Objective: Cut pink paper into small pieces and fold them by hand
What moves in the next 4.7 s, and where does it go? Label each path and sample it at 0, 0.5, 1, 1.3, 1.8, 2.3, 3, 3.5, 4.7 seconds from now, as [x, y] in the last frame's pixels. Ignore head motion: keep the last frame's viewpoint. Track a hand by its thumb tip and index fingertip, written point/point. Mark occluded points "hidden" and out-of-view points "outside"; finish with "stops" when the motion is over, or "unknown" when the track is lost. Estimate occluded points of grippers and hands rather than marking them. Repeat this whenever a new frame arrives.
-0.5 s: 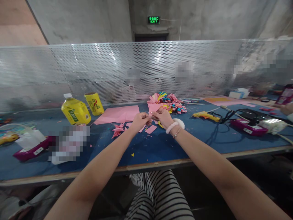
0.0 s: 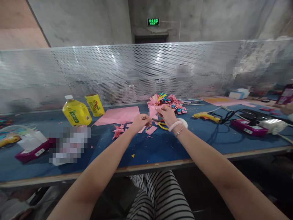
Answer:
small pink paper sheet: [153, 112] [150, 113] [149, 114] [150, 114] [149, 113] [151, 114] [151, 115] [150, 117] [148, 115]
right hand: [156, 109]/[159, 112] [151, 113]/[156, 115] [154, 110]/[154, 113] [155, 110]/[155, 113] [150, 114]/[154, 115] [154, 111]/[156, 113] [160, 107]/[158, 110] [153, 119]/[154, 117] [151, 117]/[153, 118]

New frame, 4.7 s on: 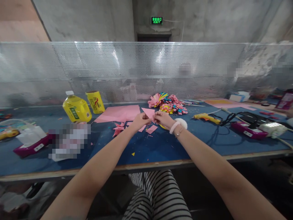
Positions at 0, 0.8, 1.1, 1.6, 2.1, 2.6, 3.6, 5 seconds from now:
small pink paper sheet: [150, 114] [139, 109] [143, 110] [150, 115] [152, 116] [153, 115] [151, 112] [151, 116]
yellow-handled scissors: [162, 125] [161, 123] [163, 117] [167, 107] [158, 110] [161, 108] [166, 106] [163, 106]
left hand: [152, 117]/[149, 119] [145, 110]/[147, 115] [147, 112]/[146, 116] [153, 121]/[149, 123] [152, 122]/[155, 118] [151, 118]/[152, 117] [144, 113]/[146, 113] [151, 115]/[149, 116]
right hand: [152, 116]/[155, 117] [162, 125]/[166, 126] [156, 117]/[160, 118] [155, 112]/[159, 112] [153, 116]/[158, 114] [155, 115]/[160, 113] [158, 112]/[162, 112] [154, 113]/[159, 112]

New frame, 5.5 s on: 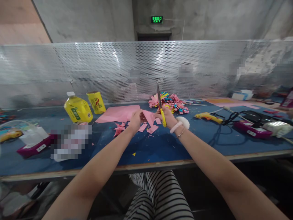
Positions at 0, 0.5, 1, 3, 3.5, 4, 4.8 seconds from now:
small pink paper sheet: [149, 117] [150, 115] [139, 107] hidden [138, 103] stops
yellow-handled scissors: [161, 108] [164, 107] [157, 114] [152, 117] stops
left hand: [142, 110]/[146, 113] [152, 115]/[152, 115] [141, 108]/[142, 108] unknown
right hand: [153, 115]/[158, 112] [154, 113]/[159, 111] [151, 116]/[155, 118] [150, 118]/[151, 125] stops

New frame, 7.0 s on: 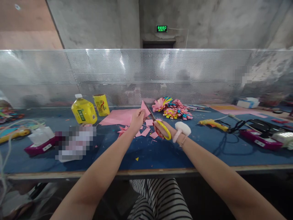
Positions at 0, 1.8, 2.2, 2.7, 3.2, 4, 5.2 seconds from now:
yellow-handled scissors: [155, 120] hidden [156, 120] [156, 120] [159, 118] [164, 114] [162, 115]
left hand: [145, 110]/[146, 115] [145, 110]/[147, 117] [147, 111]/[148, 117] [147, 112]/[148, 117] [148, 113]/[149, 118] [151, 116]/[151, 116] [154, 117]/[153, 119]

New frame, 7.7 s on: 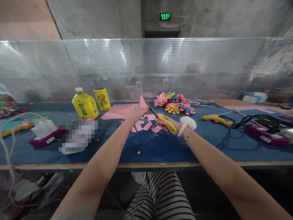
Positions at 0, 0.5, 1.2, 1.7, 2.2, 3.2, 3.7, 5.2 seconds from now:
small pink paper sheet: [143, 103] [142, 103] [143, 104] [152, 111] [156, 122] [158, 110] [158, 113] [154, 114]
yellow-handled scissors: [158, 117] [158, 116] [162, 111] [166, 108] [163, 111] [168, 107] [173, 105] [165, 109]
left hand: [148, 109]/[146, 112] [148, 108]/[146, 112] [149, 106]/[149, 110] [157, 116]/[153, 119] [156, 129]/[153, 129] [157, 113]/[152, 116] [157, 113]/[153, 117] [154, 110]/[154, 111]
right hand: [153, 121]/[161, 125] [153, 121]/[161, 125] [156, 116]/[160, 119] [158, 113]/[161, 113] [158, 120]/[159, 116] [157, 116]/[160, 117] [161, 110]/[165, 112] [156, 117]/[160, 114]

